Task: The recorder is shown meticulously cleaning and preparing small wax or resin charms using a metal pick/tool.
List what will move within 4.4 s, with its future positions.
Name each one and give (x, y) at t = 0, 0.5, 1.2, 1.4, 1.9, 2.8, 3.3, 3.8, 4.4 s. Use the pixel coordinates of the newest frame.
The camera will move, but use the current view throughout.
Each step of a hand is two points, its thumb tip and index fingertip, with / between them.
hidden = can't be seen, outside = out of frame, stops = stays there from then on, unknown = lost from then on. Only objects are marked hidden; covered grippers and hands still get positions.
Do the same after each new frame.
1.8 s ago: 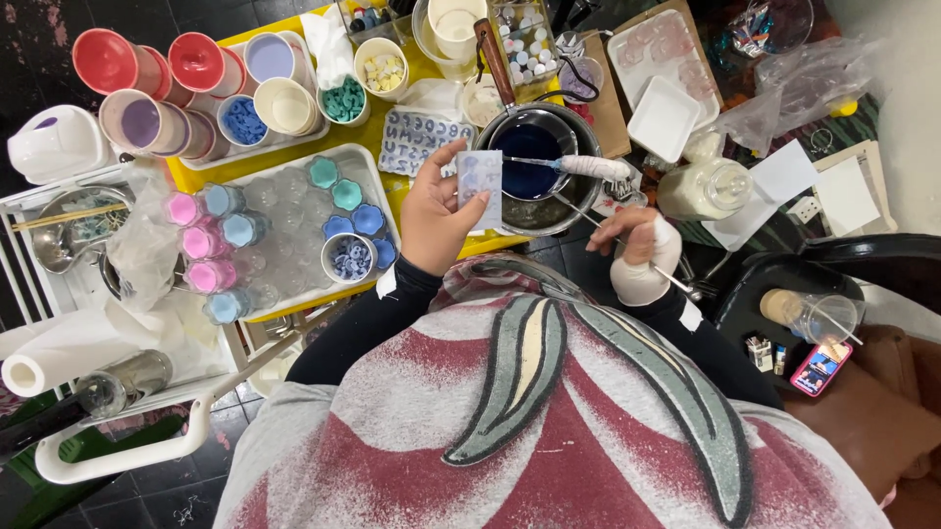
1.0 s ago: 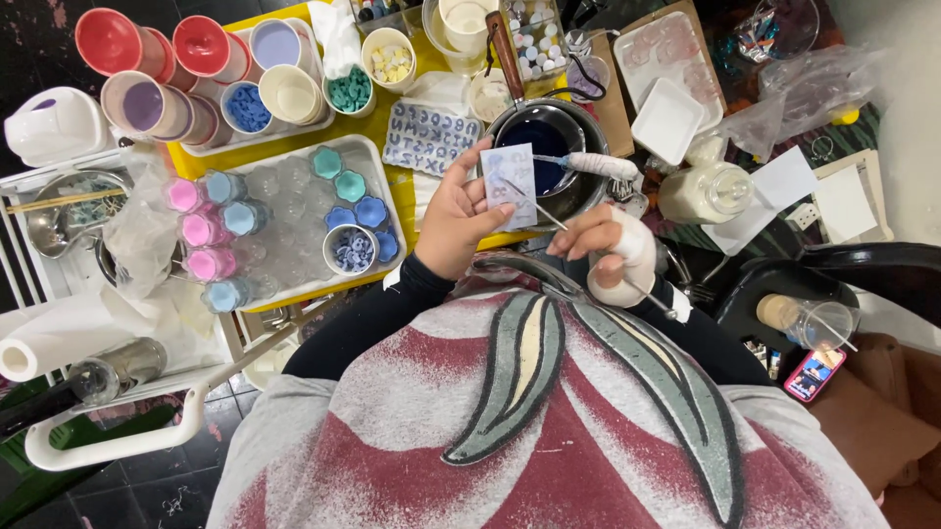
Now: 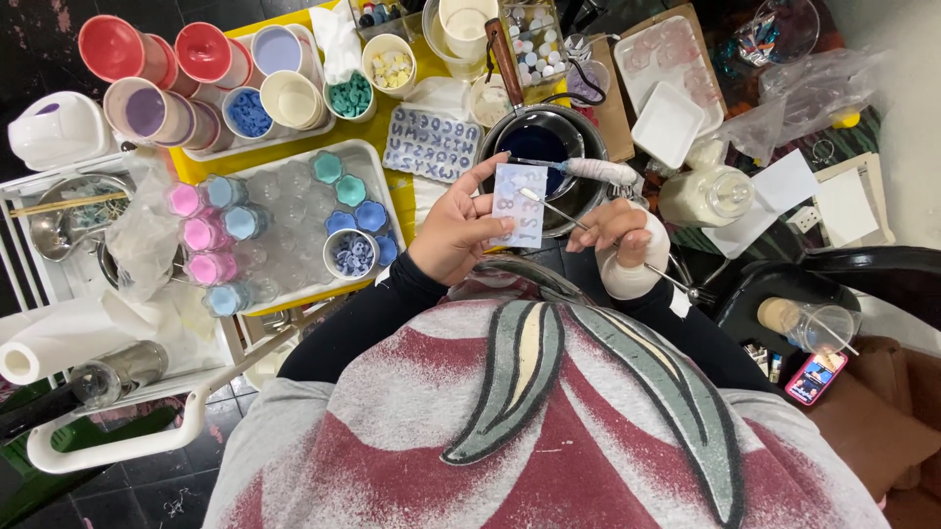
small silicone number mold: (518, 206) (523, 213) (521, 215) (516, 211) (518, 213) (496, 194) (497, 194) (502, 198) (507, 201)
long thin metal tool: (607, 242) (615, 206) (605, 224) (629, 237) (602, 226) (630, 241) (643, 210) (667, 229) (610, 240)
left hand: (508, 226)/(505, 155) (512, 229)/(501, 159) (509, 223)/(497, 160) (507, 220)/(492, 159) (510, 221)/(498, 158) (491, 207)/(489, 164) (487, 203)/(485, 163) (496, 216)/(494, 165) (498, 222)/(494, 164)
right hand: (641, 242)/(602, 246) (638, 182)/(613, 204) (619, 205)/(591, 214) (653, 216)/(618, 228) (628, 206)/(601, 217) (630, 223)/(617, 237) (675, 186)/(650, 198) (717, 205)/(680, 218) (647, 222)/(607, 244)

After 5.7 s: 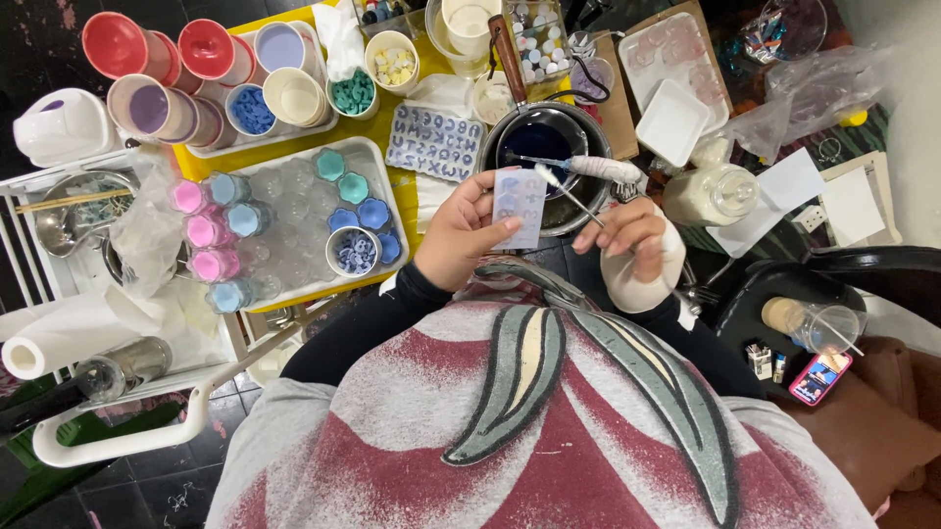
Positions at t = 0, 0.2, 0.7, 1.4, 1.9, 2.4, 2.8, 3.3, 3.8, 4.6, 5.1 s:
small silicone number mold: (518, 209) (513, 196) (502, 196) (485, 196) (492, 199) (494, 209) (492, 204) (502, 192) (491, 177) (510, 152) (506, 148)
long thin metal tool: (612, 232) (599, 244) (578, 252) (613, 213) (623, 238) (660, 228) (634, 224) (593, 246) (611, 224) (607, 230) (602, 229)
left hand: (515, 222)/(514, 176) (512, 206)/(517, 174) (505, 200)/(504, 182) (482, 200)/(477, 175) (486, 200)/(481, 176) (487, 206)/(490, 175) (483, 198)/(492, 169) (495, 187)/(495, 165) (481, 175)/(468, 155) (506, 159)/(486, 131) (503, 154)/(484, 130)
right hand: (655, 241)/(617, 250) (620, 253)/(597, 255) (558, 265)/(558, 263) (609, 186)/(597, 200) (621, 217)/(606, 231) (676, 207)/(656, 220) (649, 213)/(630, 225) (581, 251)/(578, 254) (623, 202)/(604, 222) (636, 218)/(593, 232) (627, 219)/(589, 231)

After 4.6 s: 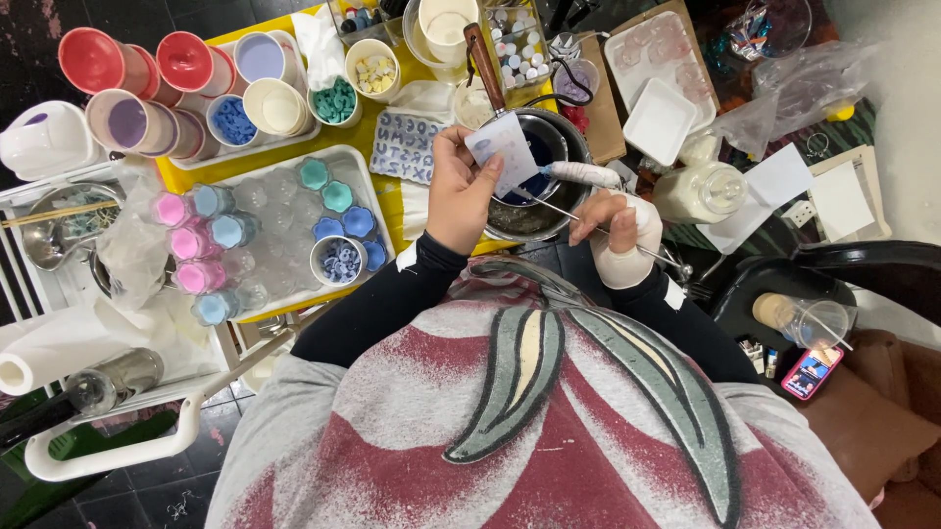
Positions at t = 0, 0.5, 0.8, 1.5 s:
small silicone number mold: (501, 153) (498, 150) (495, 146) (454, 171)
long thin metal tool: (600, 229) (595, 228) (601, 229) (629, 233)
left hand: (498, 161)/(477, 133) (495, 156)/(475, 132) (489, 151)/(470, 128) (434, 167)/(430, 143)
right hand: (628, 217)/(586, 232) (619, 218)/(582, 231) (617, 213)/(583, 229) (634, 206)/(612, 225)

